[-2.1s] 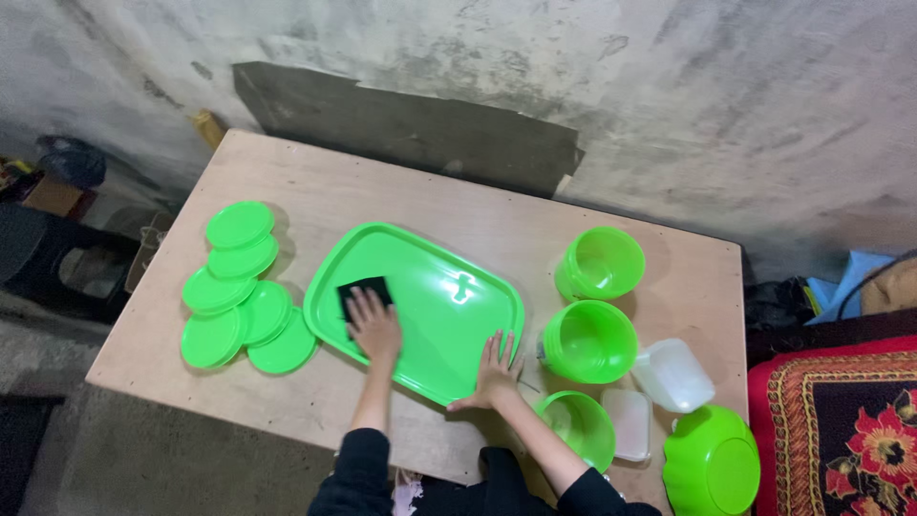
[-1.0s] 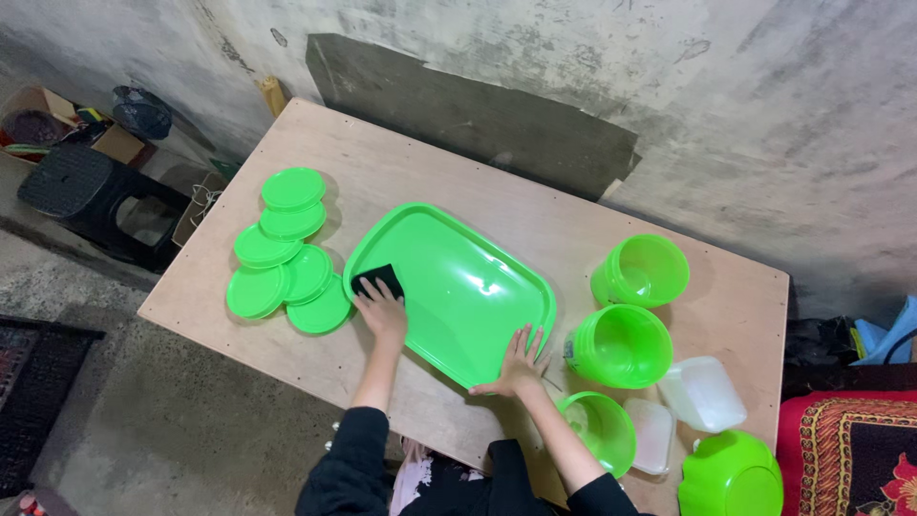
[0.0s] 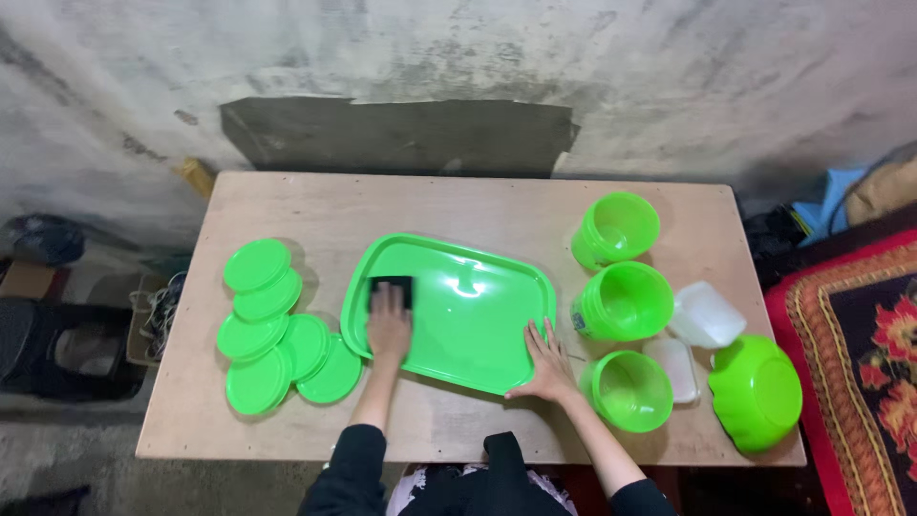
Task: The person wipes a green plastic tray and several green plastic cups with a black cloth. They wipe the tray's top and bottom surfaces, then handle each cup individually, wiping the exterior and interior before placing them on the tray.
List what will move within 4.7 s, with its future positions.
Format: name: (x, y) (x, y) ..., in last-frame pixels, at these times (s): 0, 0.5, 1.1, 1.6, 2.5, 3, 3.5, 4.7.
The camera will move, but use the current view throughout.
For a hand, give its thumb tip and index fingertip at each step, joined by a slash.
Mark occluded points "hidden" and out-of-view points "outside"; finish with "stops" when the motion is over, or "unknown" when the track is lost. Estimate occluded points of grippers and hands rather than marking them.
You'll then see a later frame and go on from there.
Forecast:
green plastic tray: (449, 314) (441, 315) (441, 308) (438, 311) (450, 274) (469, 299) (465, 290) (451, 287)
black cloth: (390, 294) (463, 305) (493, 325) (504, 334) (331, 263) (495, 336) (502, 342) (499, 269)
left hand: (409, 313)/(399, 288) (460, 335)/(467, 307) (483, 352)/(499, 324) (494, 352)/(507, 331) (323, 279)/(312, 250) (493, 368)/(499, 334) (506, 370)/(509, 333) (505, 296)/(507, 262)
right hand: (507, 401)/(528, 325) (501, 406)/(523, 332) (497, 400)/(542, 331) (495, 402)/(538, 333) (528, 316)/(523, 320) (555, 338)/(540, 328) (545, 340)/(544, 319) (488, 363)/(524, 311)

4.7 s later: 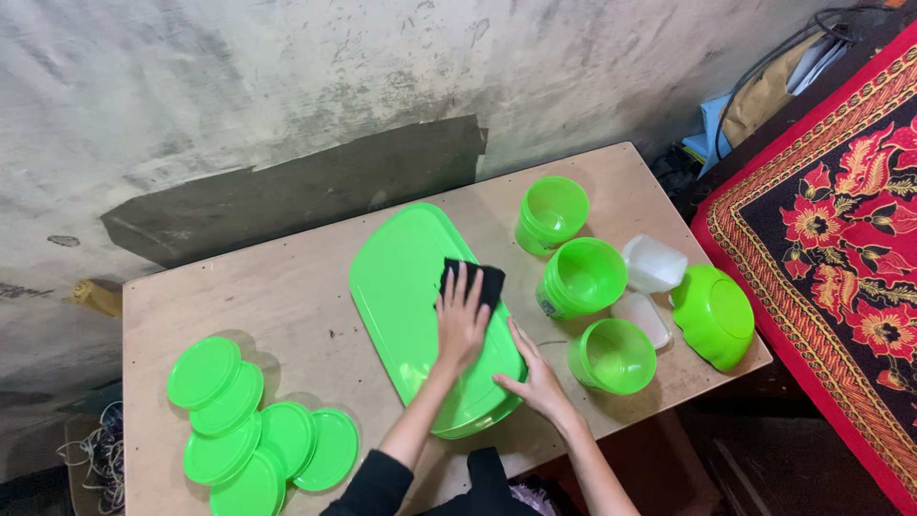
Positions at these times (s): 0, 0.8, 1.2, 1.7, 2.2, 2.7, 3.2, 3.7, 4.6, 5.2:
green plastic tray: (434, 320) (430, 301) (421, 291) (423, 299) (426, 301) (413, 304) (381, 306) (363, 296) (380, 312) (401, 324)
black cloth: (471, 285) (433, 257) (456, 279) (437, 269) (465, 296) (431, 279) (379, 269) (384, 269) (344, 340) (381, 369)
left hand: (486, 310)/(476, 277) (450, 281)/(443, 246) (454, 295)/(470, 276) (439, 284)/(451, 264) (471, 315)/(483, 295) (441, 294)/(445, 273) (392, 281)/(390, 262) (403, 284)/(401, 257) (370, 338)/(343, 322) (404, 364)/(374, 350)
right hand: (495, 380)/(511, 317) (494, 366)/(502, 303) (489, 349)/(517, 270) (489, 353)/(506, 275) (492, 355)/(522, 277) (487, 353)/(498, 274) (467, 338)/(446, 271) (449, 323)/(429, 259) (451, 349)/(451, 284) (459, 365)/(471, 307)

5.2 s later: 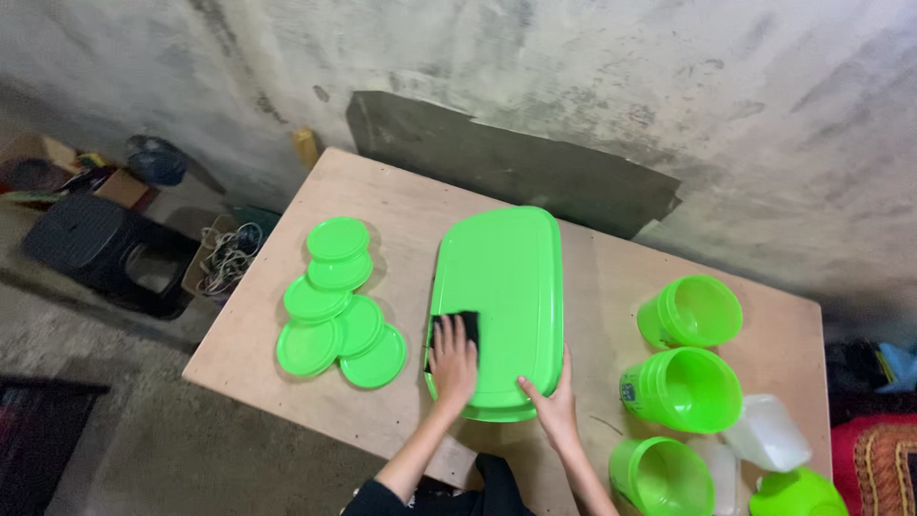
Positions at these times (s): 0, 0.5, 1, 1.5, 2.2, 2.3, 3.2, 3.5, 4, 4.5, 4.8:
green plastic tray: (497, 311) (509, 323) (509, 322) (507, 321) (504, 324) (496, 327) (487, 334) stops
black cloth: (454, 334) (478, 375) (499, 399) (497, 407) (427, 377) (451, 376) (448, 332) (495, 363) (468, 320) (450, 284) (519, 345)
left hand: (474, 344)/(460, 316) (498, 389)/(480, 362) (517, 412)/(498, 385) (513, 426)/(502, 392) (449, 382)/(430, 358) (474, 390)/(457, 361) (463, 350)/(456, 319) (506, 390)/(506, 352) (483, 340)/(475, 307) (463, 304)/(457, 274) (520, 375)/(531, 341)
right hand: (521, 379)/(563, 342) (542, 385)/(547, 367) (532, 385)/(531, 369) (529, 380)/(520, 365) (529, 393)/(529, 377) (528, 393)/(528, 378) (522, 402)/(529, 392) (520, 400)/(532, 390) (523, 397)/(543, 387) stops

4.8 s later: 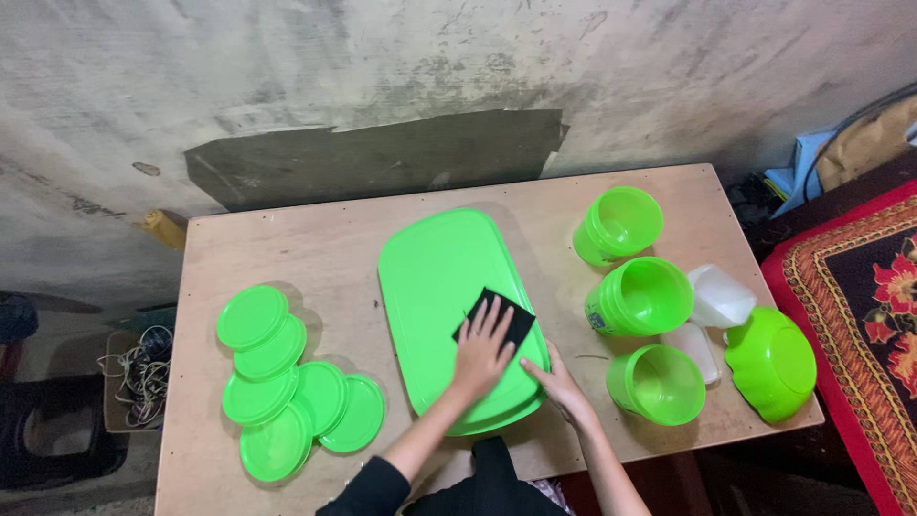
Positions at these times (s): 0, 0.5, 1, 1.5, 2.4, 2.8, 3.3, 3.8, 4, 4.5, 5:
green plastic tray: (460, 320) (461, 317) (460, 315) (458, 314) (454, 303) (453, 308) (455, 312) (476, 318) (493, 318) (511, 324) (515, 323)
black cloth: (497, 320) (449, 289) (396, 277) (437, 239) (424, 314) (404, 302) (454, 333) (531, 375) (510, 404) (522, 405) (505, 370)
left hand: (511, 346)/(506, 310) (471, 304)/(452, 275) (419, 283)/(396, 262) (456, 254)/(443, 224) (444, 326)/(422, 303) (425, 310)/(405, 286) (475, 351)/(458, 318) (539, 406)/(544, 372) (521, 430)/(529, 401) (544, 432)/(531, 391) (523, 377)/(500, 351)
right hand: (524, 360)/(534, 338) (524, 355)/(534, 331) (521, 357)/(532, 330) (517, 359)/(529, 329) (513, 348)/(528, 314) (509, 354)/(524, 320) (527, 343)/(517, 337) (547, 334)/(533, 335) (562, 329)/(546, 332) (582, 333)/(565, 334) (584, 340)/(567, 332)

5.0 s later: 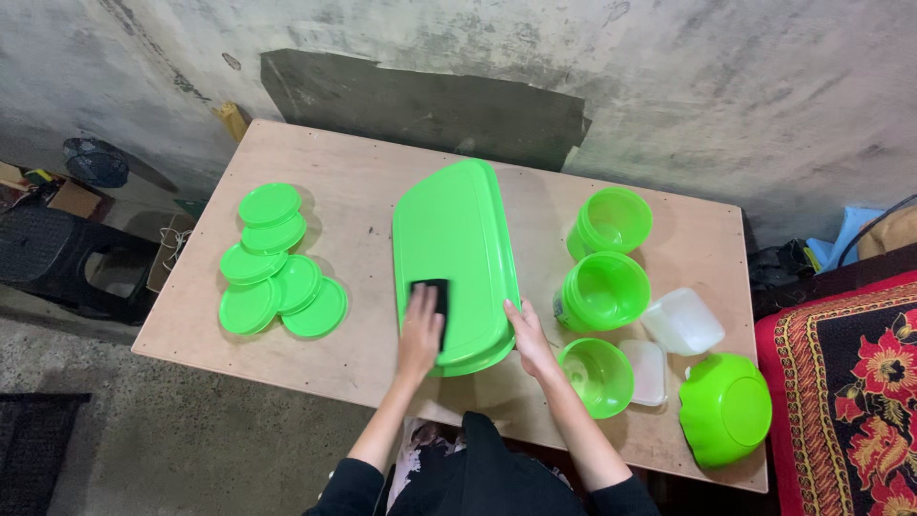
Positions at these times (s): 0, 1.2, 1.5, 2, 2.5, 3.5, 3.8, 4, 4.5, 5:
green plastic tray: (454, 268) (463, 274) (452, 262) (421, 238) (402, 231) (416, 237) (425, 240) (419, 226) (399, 212) (410, 247)
black cloth: (428, 304) (443, 275) (482, 251) (452, 231) (440, 234) (390, 219) (445, 260) (404, 223) (312, 207) (351, 208)
left hand: (441, 315)/(431, 287) (460, 286)/(442, 262) (490, 276)/(481, 240) (451, 250)/(463, 226) (435, 248)/(449, 229) (402, 235)/(390, 208) (445, 288)/(450, 252) (411, 240)/(408, 215) (299, 213)/(308, 205) (343, 211)/(349, 207)
right hand: (508, 304)/(501, 296) (518, 313)/(510, 309) (505, 299)/(507, 292) (470, 280)/(486, 247) (451, 277)/(462, 242) (449, 287)/(469, 267) (459, 291)/(481, 276) (445, 278)/(463, 262) (417, 290)/(410, 258) (411, 333)/(409, 318)

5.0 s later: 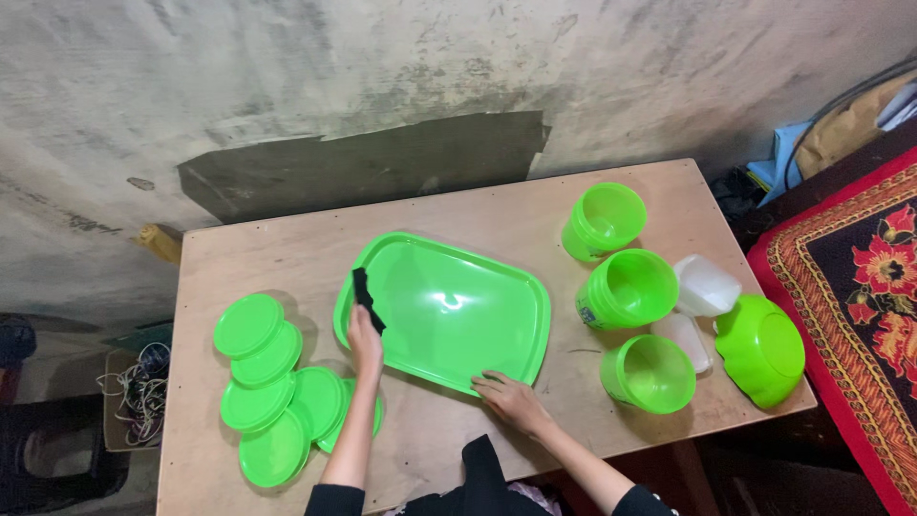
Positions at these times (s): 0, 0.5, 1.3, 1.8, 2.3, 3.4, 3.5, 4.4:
black cloth: (365, 298) (498, 336) (490, 291) (478, 284) (393, 262) (500, 336) (474, 334) (396, 371)
left hand: (361, 306)/(360, 297) (493, 359)/(507, 334) (493, 317)/(500, 289) (491, 305)/(484, 278) (411, 284)/(402, 257) (520, 359)/(509, 327) (493, 354)/(479, 323) (402, 382)/(386, 358)
right hand: (483, 401)/(474, 387) (525, 341)/(539, 313) (531, 340)/(540, 306) (530, 342)/(540, 307) (530, 341)/(544, 308) (531, 358)/(531, 315) (532, 357)/(530, 316) (499, 357)/(499, 317)

